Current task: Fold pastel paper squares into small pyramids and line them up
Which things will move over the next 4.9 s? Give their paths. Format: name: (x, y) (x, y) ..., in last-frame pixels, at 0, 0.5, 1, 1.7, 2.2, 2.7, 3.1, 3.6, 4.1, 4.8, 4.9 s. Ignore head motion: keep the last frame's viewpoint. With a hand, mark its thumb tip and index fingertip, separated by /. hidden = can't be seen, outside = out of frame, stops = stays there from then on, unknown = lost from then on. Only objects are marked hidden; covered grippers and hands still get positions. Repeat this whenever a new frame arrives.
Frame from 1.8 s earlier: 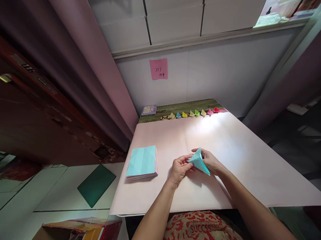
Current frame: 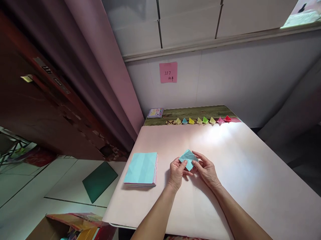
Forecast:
light blue origami paper: (189, 159) (188, 159) (189, 159) (189, 161) (189, 163) (189, 169) (190, 162) (192, 165) (192, 164) (190, 163) (189, 161)
left hand: (188, 160)/(188, 161) (184, 159)/(188, 160) (189, 162)/(190, 160) (190, 163)/(190, 161) (189, 161)/(188, 163) (186, 161)/(186, 167) (191, 163)/(190, 163) (188, 163)/(190, 160) (189, 163)/(189, 161) (188, 162)/(187, 160) (187, 162)/(186, 158)
right hand: (193, 162)/(193, 154) (194, 163)/(194, 165) (193, 165)/(190, 159) (192, 163)/(190, 159) (192, 163)/(192, 165) (192, 165)/(192, 169) (196, 161)/(194, 166) (195, 164)/(194, 168) (194, 163)/(192, 165) (195, 165)/(191, 165) (192, 168)/(189, 164)

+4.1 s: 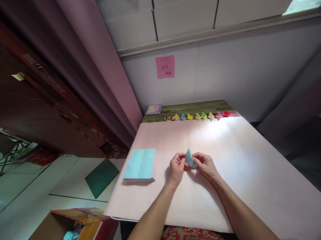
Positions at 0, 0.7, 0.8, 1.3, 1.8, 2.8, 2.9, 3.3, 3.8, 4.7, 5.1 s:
light blue origami paper: (190, 159) (188, 158) (187, 156) (188, 156) (190, 155) (188, 160) (187, 160) (188, 162) (188, 163) (189, 167) (191, 158)
right hand: (191, 158)/(190, 160) (193, 160)/(188, 160) (190, 163)/(187, 159) (189, 162)/(186, 159) (191, 159)/(192, 163) (193, 158)/(195, 164) (193, 159)/(194, 166) (192, 161)/(189, 156) (192, 163)/(189, 157) (191, 167)/(187, 166) (193, 160)/(191, 159)

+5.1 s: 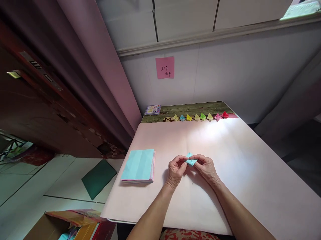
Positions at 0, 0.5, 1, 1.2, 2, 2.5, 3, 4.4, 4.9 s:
light blue origami paper: (191, 159) (189, 161) (190, 163) (189, 168) (186, 161) (186, 163) (190, 164) (189, 162) (187, 159)
left hand: (187, 163)/(188, 160) (186, 159)/(186, 161) (188, 161)/(186, 157) (188, 161)/(187, 162) (183, 158)/(182, 155) (183, 159)/(185, 159) (188, 162)/(189, 163) (189, 163)/(188, 167) (186, 161)/(182, 160)
right hand: (192, 162)/(190, 160) (192, 159)/(192, 162) (192, 160)/(194, 155) (190, 162)/(191, 156) (190, 163)/(190, 164) (190, 162)/(189, 163) (190, 163)/(189, 159) (190, 161)/(191, 164) (190, 161)/(191, 165)

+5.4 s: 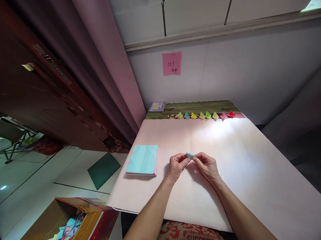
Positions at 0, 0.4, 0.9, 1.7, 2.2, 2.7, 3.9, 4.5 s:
light blue origami paper: (190, 156) (190, 158) (189, 159) (188, 159) (189, 163) (191, 159) (190, 160) (191, 156)
left hand: (190, 159)/(190, 159) (189, 157)/(189, 161) (190, 160)/(185, 155) (187, 156)/(185, 156) (189, 158)/(184, 158) (192, 163)/(190, 157) (190, 159)/(187, 152) (191, 158)/(190, 157)
right hand: (193, 158)/(194, 160) (194, 159)/(192, 159) (193, 159)/(194, 159) (191, 163)/(193, 161) (193, 163)/(190, 161) (194, 160)/(193, 159) (193, 159)/(195, 159) (195, 157)/(195, 153)

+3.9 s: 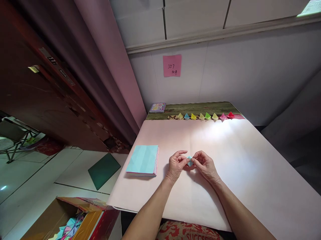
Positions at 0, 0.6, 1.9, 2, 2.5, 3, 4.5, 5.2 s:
light blue origami paper: (190, 161) (190, 156) (189, 158) (191, 158) (190, 158) (183, 160) (187, 161) (187, 164)
left hand: (190, 159)/(187, 152) (191, 158)/(190, 158) (191, 159)/(188, 157) (191, 159)/(190, 159) (192, 160)/(190, 164) (178, 155)/(180, 151) (179, 162)/(185, 158) (181, 164)/(187, 163)
right hand: (192, 159)/(194, 159) (194, 157)/(195, 153) (192, 159)/(192, 162) (192, 159)/(193, 162) (193, 159)/(192, 161) (195, 156)/(193, 153) (195, 163)/(191, 162) (197, 166)/(191, 164)

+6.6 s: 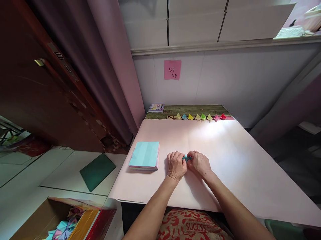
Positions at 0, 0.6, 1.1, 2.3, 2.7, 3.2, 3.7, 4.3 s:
light blue origami paper: (186, 158) (186, 151) (186, 152) (185, 147) (185, 147) (171, 117) (172, 113) (173, 111)
left hand: (183, 160)/(186, 159) (183, 154)/(185, 154) (182, 152)/(185, 154) (180, 144)/(181, 147) (180, 150)/(182, 152) (168, 120)/(170, 121) (170, 116)/(171, 116) (153, 124)/(153, 125)
right hand: (191, 160)/(188, 159) (190, 153)/(189, 156) (191, 154)/(188, 154) (202, 144)/(201, 148) stops

